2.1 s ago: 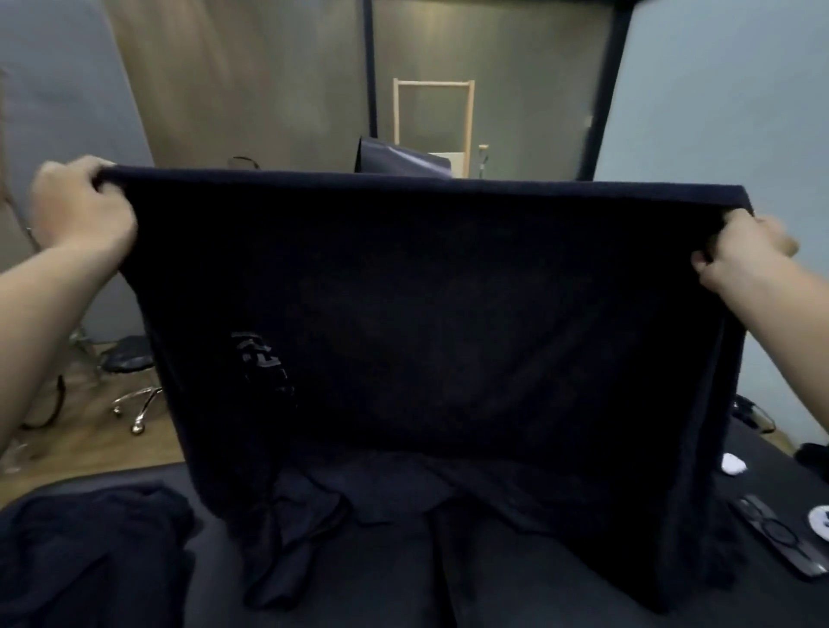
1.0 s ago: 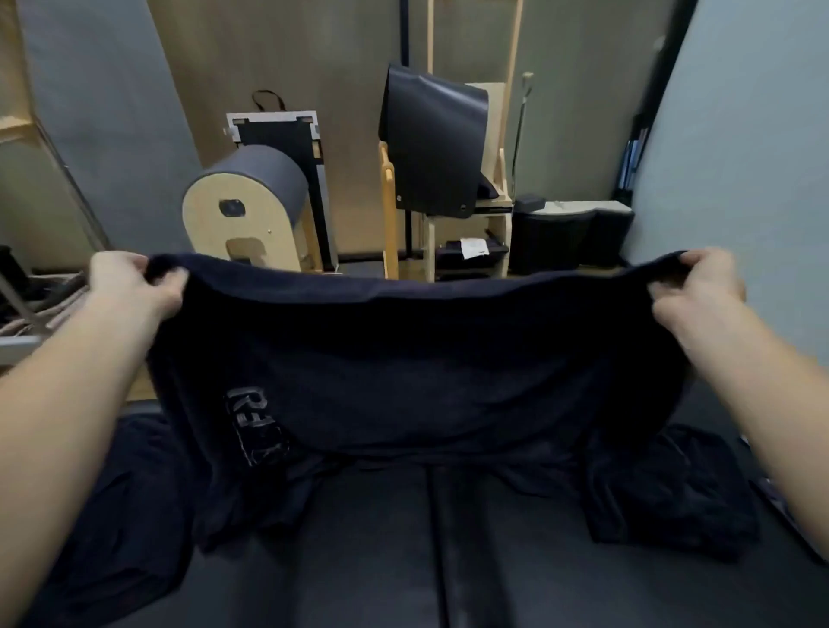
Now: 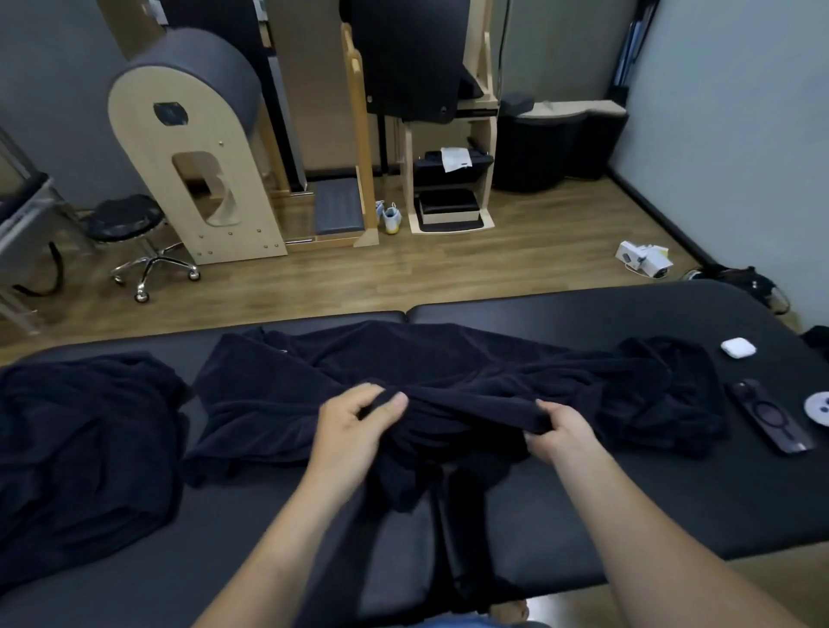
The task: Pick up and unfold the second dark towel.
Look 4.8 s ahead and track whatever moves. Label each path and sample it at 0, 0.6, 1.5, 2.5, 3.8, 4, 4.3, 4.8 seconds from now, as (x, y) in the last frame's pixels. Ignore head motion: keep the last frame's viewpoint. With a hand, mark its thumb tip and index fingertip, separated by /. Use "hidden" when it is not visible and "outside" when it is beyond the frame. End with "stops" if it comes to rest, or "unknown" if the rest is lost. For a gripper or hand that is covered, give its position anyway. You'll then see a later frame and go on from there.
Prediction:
dark navy towel with white logo: (447, 395) (452, 396) (393, 400) (400, 405) (400, 403) (406, 403) (406, 408) (408, 415)
left hand: (406, 398)/(396, 419) (277, 348)/(273, 364) (345, 432)/(359, 427) (325, 418)/(317, 418) (232, 349)/(245, 348) (297, 343)/(310, 353) (386, 360)/(393, 353) (398, 394)/(397, 372)
right hand: (530, 402)/(529, 399) (704, 409)/(705, 412) (344, 464)/(345, 442) (406, 431)/(405, 424) (425, 339)/(429, 328) (441, 325)/(438, 298) (415, 373)/(392, 364) (403, 385)/(407, 366)

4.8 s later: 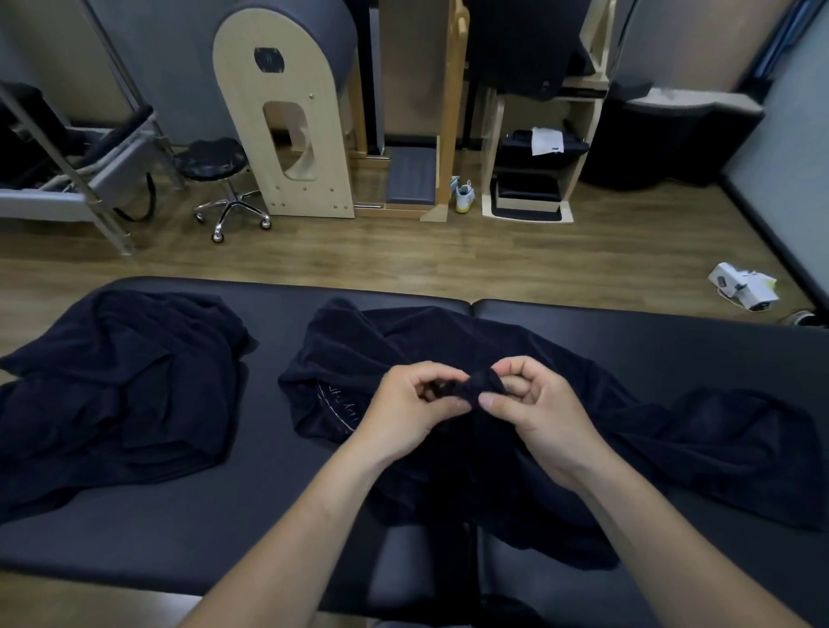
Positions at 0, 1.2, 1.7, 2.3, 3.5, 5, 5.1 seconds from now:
dark navy towel with white logo: (479, 434) (541, 416) (590, 238) (535, 182) (513, 276) (575, 142) (577, 148)
left hand: (471, 407)/(475, 384) (595, 295)/(584, 286) outside outside outside outside outside
right hand: (478, 400)/(486, 379) (587, 279)/(589, 260) (679, 202)/(677, 206) outside outside outside outside

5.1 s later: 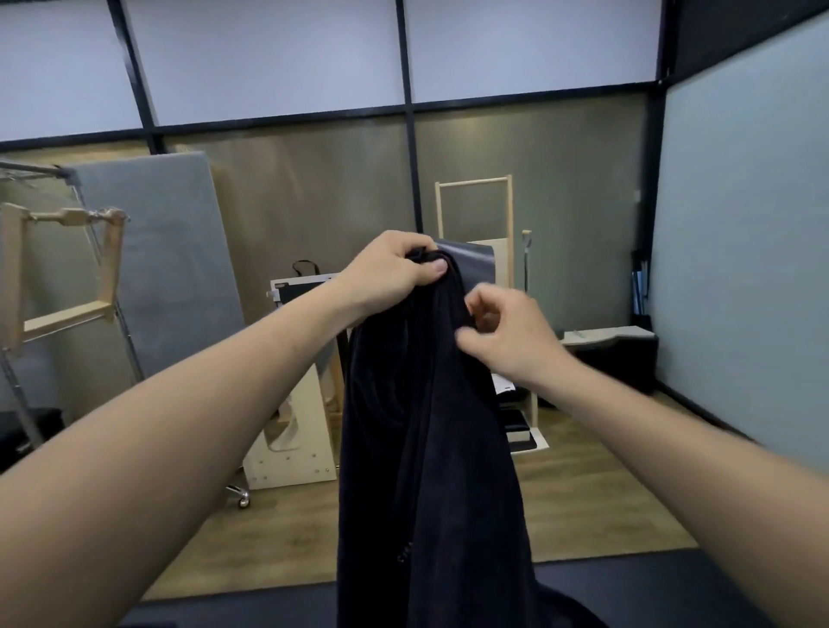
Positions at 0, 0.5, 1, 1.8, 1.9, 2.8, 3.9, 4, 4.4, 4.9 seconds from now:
dark navy towel with white logo: (434, 486) (383, 475) (382, 440) (407, 386) (410, 383) (419, 359) (414, 368) (385, 368) (366, 381) (363, 407)
left hand: (440, 266)/(428, 281) (265, 220)/(270, 232) (196, 244)/(201, 257) (328, 183)/(326, 185) (338, 142)/(341, 148) (384, 195)/(393, 155) (328, 97)/(321, 76) (289, 91)/(278, 70) (210, 165)/(200, 155) (245, 147)/(236, 137)
right hand: (458, 335)/(466, 329) (509, 474)/(514, 471) (606, 315)/(600, 301) (548, 136)/(556, 175) (537, 133)/(547, 143) (416, 185)/(399, 163) (459, 317)/(472, 323) (488, 353)/(500, 360) (558, 305)/(534, 309) (527, 325)/(514, 320)

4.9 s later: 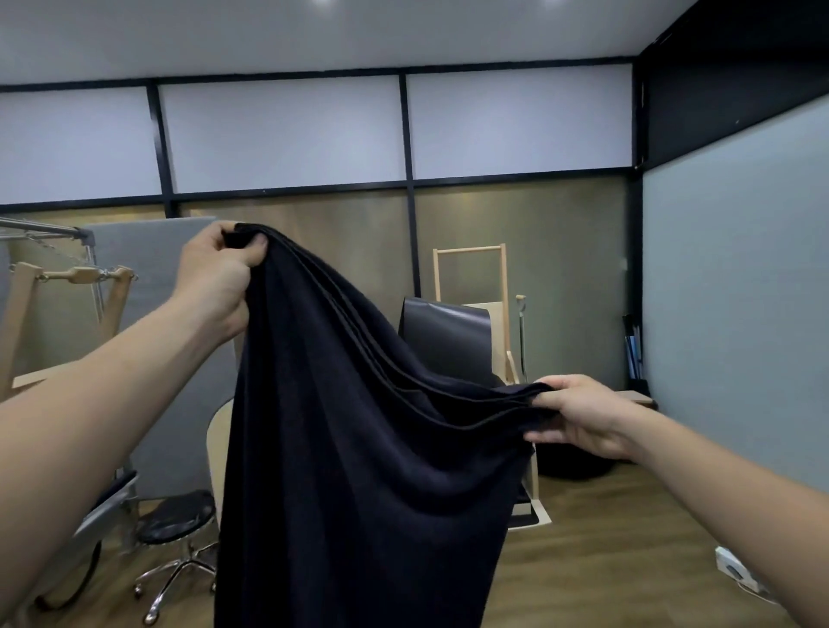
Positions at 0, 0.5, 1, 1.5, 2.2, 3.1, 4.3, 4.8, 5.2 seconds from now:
dark navy towel with white logo: (363, 492) (383, 478) (373, 471) (391, 477) (399, 479) (446, 442) (441, 399) (419, 406) (400, 364)
left hand: (266, 239)/(259, 232) (267, 249)/(259, 242) (233, 266)/(226, 260) (265, 279)/(260, 273) (256, 275)/(251, 270) (260, 240)/(257, 233) (244, 212)/(236, 199) (269, 277)/(265, 269) (239, 266)/(231, 255)
right hand: (525, 405)/(512, 400) (562, 412)/(552, 406) (579, 376)/(557, 391) (585, 425)/(603, 430) (598, 396)/(618, 403) (625, 213)/(638, 222) (605, 192)/(612, 180) (543, 247)/(550, 248) unknown

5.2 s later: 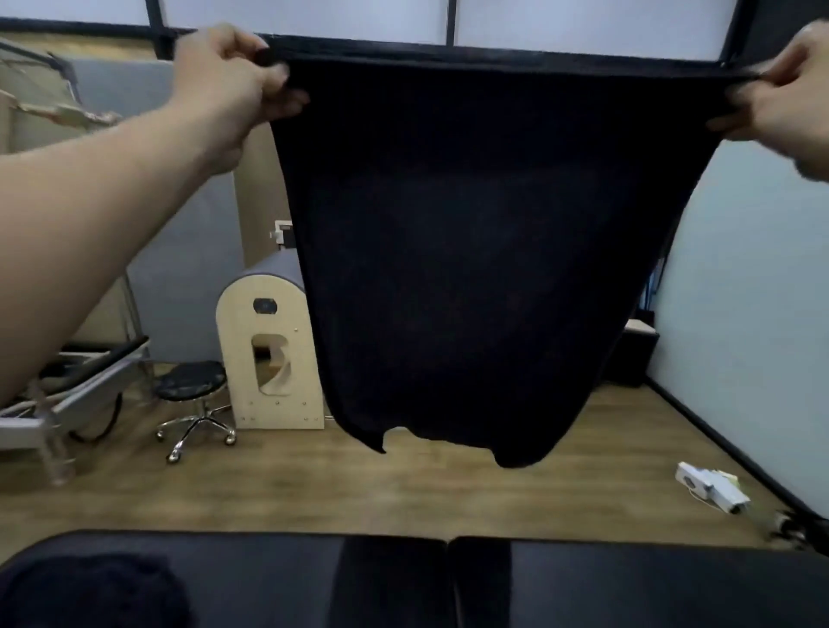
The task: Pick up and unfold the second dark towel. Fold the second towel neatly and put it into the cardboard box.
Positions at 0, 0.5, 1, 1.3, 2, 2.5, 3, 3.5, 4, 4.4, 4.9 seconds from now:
dark navy towel with white logo: (466, 246) (484, 604) outside outside outside outside outside outside outside outside outside
left hand: (279, 82)/(270, 60) (194, 484)/(187, 477) outside outside outside outside (365, 585)/(357, 591) (335, 560)/(337, 564) (322, 537)/(323, 546) (334, 513)/(329, 526) outside

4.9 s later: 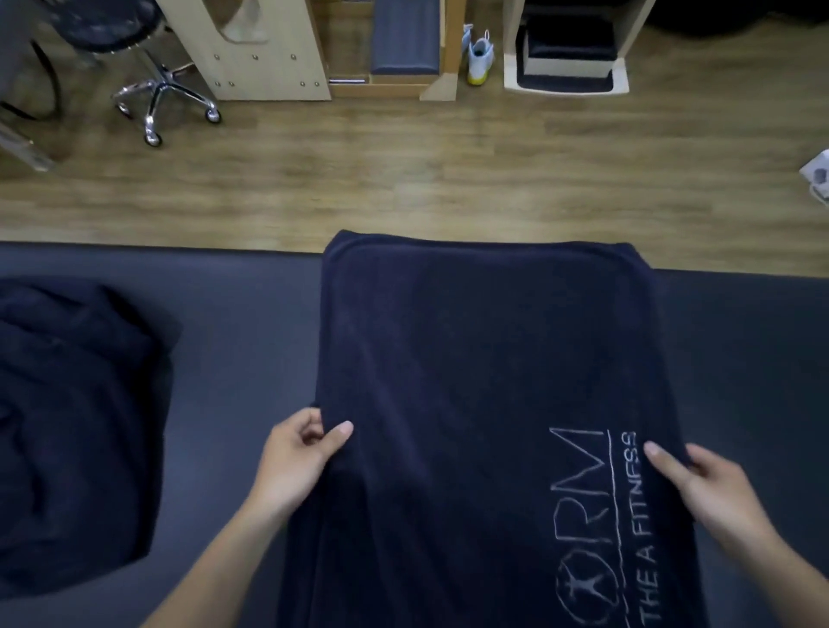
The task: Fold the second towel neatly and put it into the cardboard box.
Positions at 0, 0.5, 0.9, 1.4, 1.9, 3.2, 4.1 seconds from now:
dark navy towel with white logo: (492, 447) (498, 504) (495, 518) (484, 512) (473, 535) (467, 584) outside
left hand: (347, 428)/(347, 432) (332, 470)/(344, 477) (317, 551)/(319, 565) (289, 618)/outside outside outside outside
right hand: (643, 451)/(647, 464) (647, 489)/(648, 493) (659, 550)/(660, 566) outside outside outside outside

